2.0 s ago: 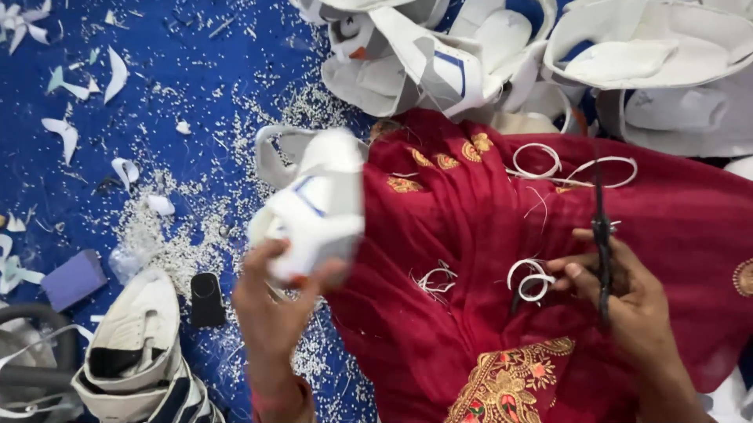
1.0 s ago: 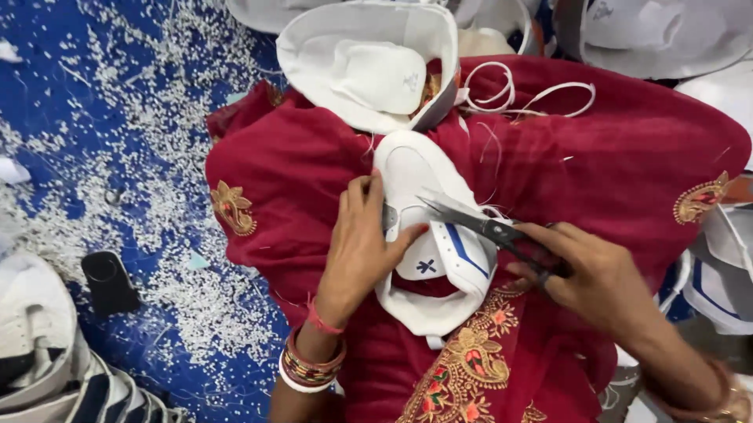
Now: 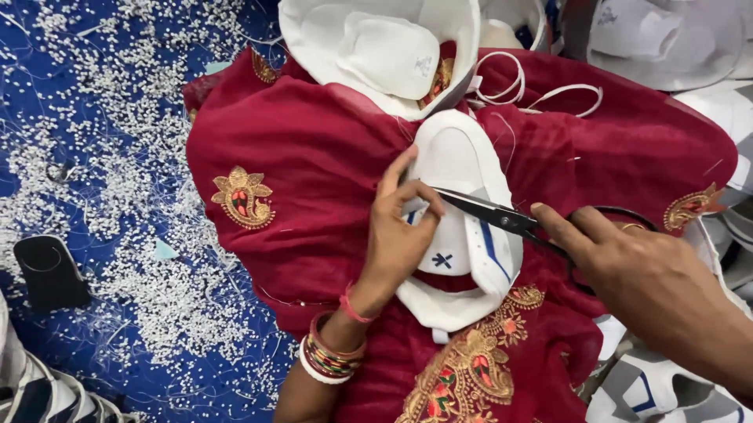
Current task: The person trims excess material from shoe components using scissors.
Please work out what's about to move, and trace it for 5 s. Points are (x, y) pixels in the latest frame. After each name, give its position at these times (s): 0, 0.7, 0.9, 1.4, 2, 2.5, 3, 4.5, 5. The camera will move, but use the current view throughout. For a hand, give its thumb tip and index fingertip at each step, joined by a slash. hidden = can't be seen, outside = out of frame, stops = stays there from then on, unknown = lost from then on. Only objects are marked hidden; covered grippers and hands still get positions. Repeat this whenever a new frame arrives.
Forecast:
black-handled scissors: (508, 219) (533, 248) (528, 245) (521, 234) (544, 264) (459, 232) (451, 220) hidden hidden
white shoe upper with blue stripes and orange heel: (459, 223) (459, 235) (451, 234) (446, 228) (399, 297) (388, 222) (384, 211) (371, 205) (371, 205)
left hand: (432, 206)/(431, 186) (425, 191)/(461, 177) (433, 187)/(471, 176) (396, 188)/(419, 166) (464, 406)/(460, 329) (376, 218)/(370, 195) (375, 176)/(374, 164) (651, 401)/(635, 380) unknown
right hand: (592, 267)/(551, 209) (587, 298)/(566, 242) (584, 295)/(554, 234) (566, 293)/(554, 233) (507, 305)/(519, 275) (509, 267)/(489, 222) (502, 257)/(479, 210) unknown

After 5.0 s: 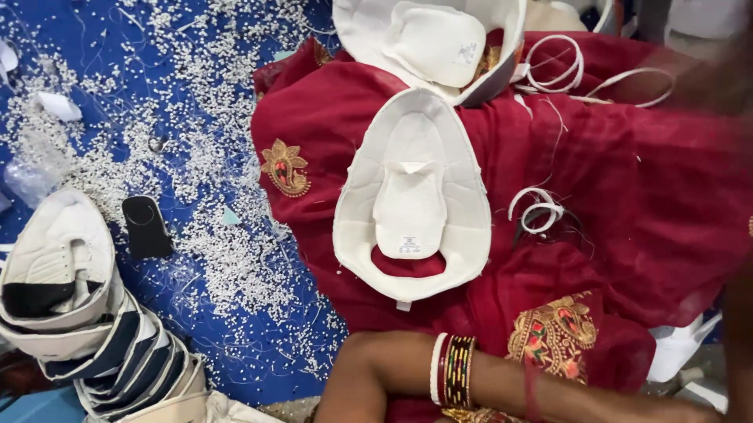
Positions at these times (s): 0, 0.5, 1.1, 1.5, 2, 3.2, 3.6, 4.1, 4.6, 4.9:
black-handled scissors: hidden (429, 160) (518, 168) (553, 164) (524, 120) (520, 207) (561, 196) (548, 216) (563, 231) (559, 230)
white shoe upper with blue stripes and orange heel: (412, 197) (412, 197) (411, 176) (400, 110) (414, 132) (386, 132) (376, 133) (389, 131) (403, 139) (398, 139)
right hand: (590, 144)/(615, 41) (474, 196)/(465, 153) (509, 222)/(526, 181) (537, 218)/(527, 189) (522, 167)/(492, 159) (551, 236)/(553, 193) (530, 233)/(562, 197) (578, 240)/(589, 202) (596, 244)/(608, 219) (582, 244)/(593, 217)

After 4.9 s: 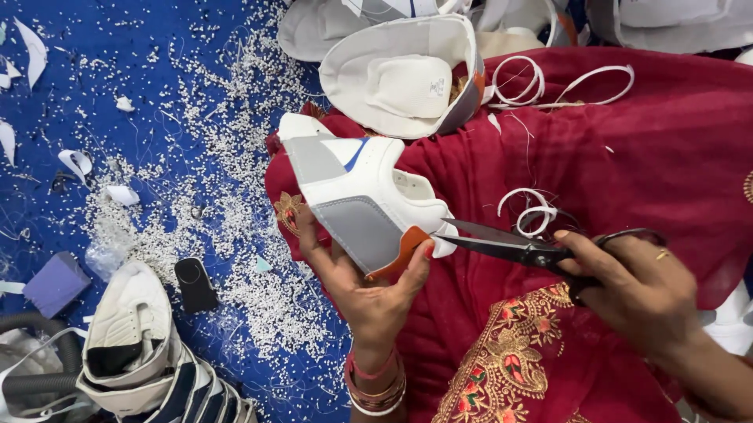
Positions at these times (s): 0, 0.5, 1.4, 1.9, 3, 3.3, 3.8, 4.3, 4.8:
black-handled scissors: (537, 254) (530, 259) (451, 222) (511, 157) (514, 237) (512, 236) (523, 164) (483, 136) (492, 148)
white shoe upper with blue stripes and orange heel: (365, 197) (368, 200) (371, 185) (382, 187) (351, 201) (350, 201) (309, 173) (391, 181) (398, 182)
left hand: (430, 249)/(312, 204) (421, 252)/(302, 210) (448, 246)/(404, 229) (446, 243)/(433, 219) (388, 272)/(368, 213) (386, 270)/(366, 209) (301, 227)/(265, 183) (286, 257)/(329, 214) (366, 258)/(335, 220)
right hand: (567, 264)/(561, 237) (529, 281)/(550, 240) (494, 252)/(485, 208) (470, 229)/(485, 196) (569, 241)/(533, 211) (579, 235)/(537, 206) (513, 218)/(508, 194) (471, 206)/(458, 169) (466, 224)/(476, 165)

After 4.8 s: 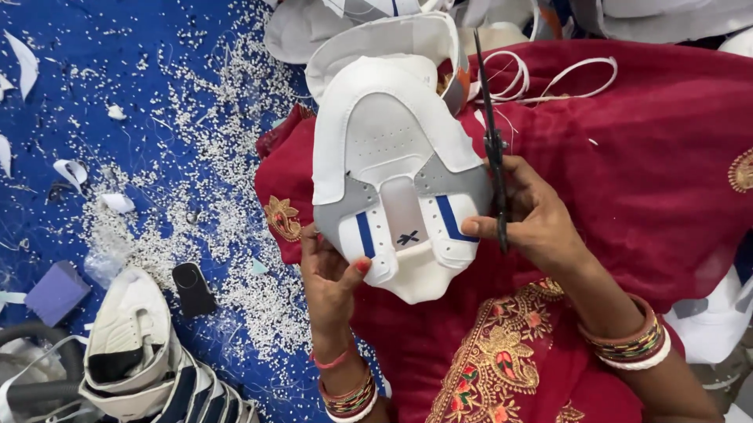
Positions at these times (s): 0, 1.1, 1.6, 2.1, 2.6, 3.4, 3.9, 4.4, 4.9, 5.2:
black-handled scissors: (494, 147) (416, 223) (467, 259) (460, 261) (458, 258) (471, 267) (467, 269) (473, 266) (466, 272) (476, 273)
white shoe upper with blue stripes and orange heel: (398, 182) (344, 219) (349, 230) (347, 235) (348, 237) (350, 238) (351, 237) (356, 239) (357, 238) (351, 235)
left hand: (366, 261)/(333, 222) (339, 263)/(322, 245) (351, 262)/(359, 252) (353, 268)/(361, 258) (354, 271)/(363, 259) (358, 272)/(365, 261) (359, 271)/(367, 261) (363, 272)/(370, 262) (365, 273)/(369, 262) (357, 272)/(365, 261)
right hand: (468, 225)/(477, 164) (398, 276)/(398, 237) (508, 262)/(476, 233) (492, 264)/(466, 235) (490, 260)/(464, 234) (511, 273)/(470, 247) (519, 292)/(466, 248) (514, 271)/(475, 245) (506, 281)/(468, 250) (520, 307)/(475, 262)

